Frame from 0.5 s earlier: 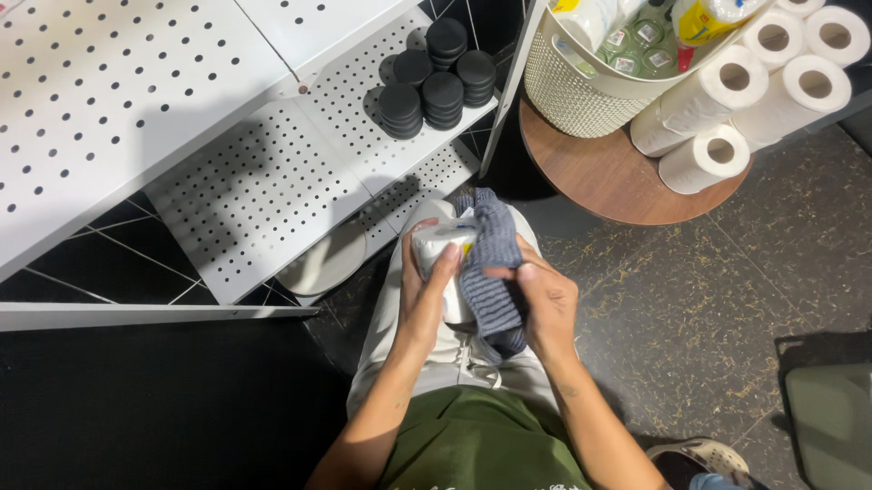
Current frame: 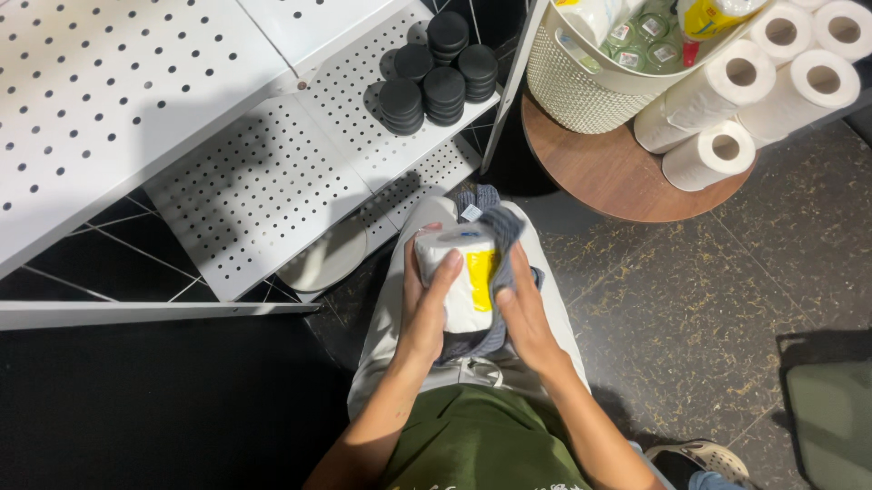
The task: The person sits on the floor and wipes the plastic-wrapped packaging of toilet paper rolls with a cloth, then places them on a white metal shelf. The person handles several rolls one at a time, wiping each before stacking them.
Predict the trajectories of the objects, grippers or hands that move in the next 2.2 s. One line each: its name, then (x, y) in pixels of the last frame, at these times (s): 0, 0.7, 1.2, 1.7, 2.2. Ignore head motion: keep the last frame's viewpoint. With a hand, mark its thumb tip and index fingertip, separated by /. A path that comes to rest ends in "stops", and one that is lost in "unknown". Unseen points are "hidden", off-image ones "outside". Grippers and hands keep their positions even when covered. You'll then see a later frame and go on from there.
plastic-wrapped toilet paper roll with yellow label: (459, 278) (458, 248) (463, 254) (463, 252) (484, 261)
blue-gray ribbed cloth: (503, 265) (501, 273) (511, 267) (516, 264) (532, 271)
left hand: (472, 258)/(446, 231) (457, 262)/(428, 227) (474, 262)/(441, 222) (470, 262)/(437, 221) (438, 236)/(430, 212)
right hand: (500, 289)/(501, 238) (490, 301)/(499, 244) (482, 316)/(508, 263) (487, 310)/(513, 267) (545, 271)/(532, 235)

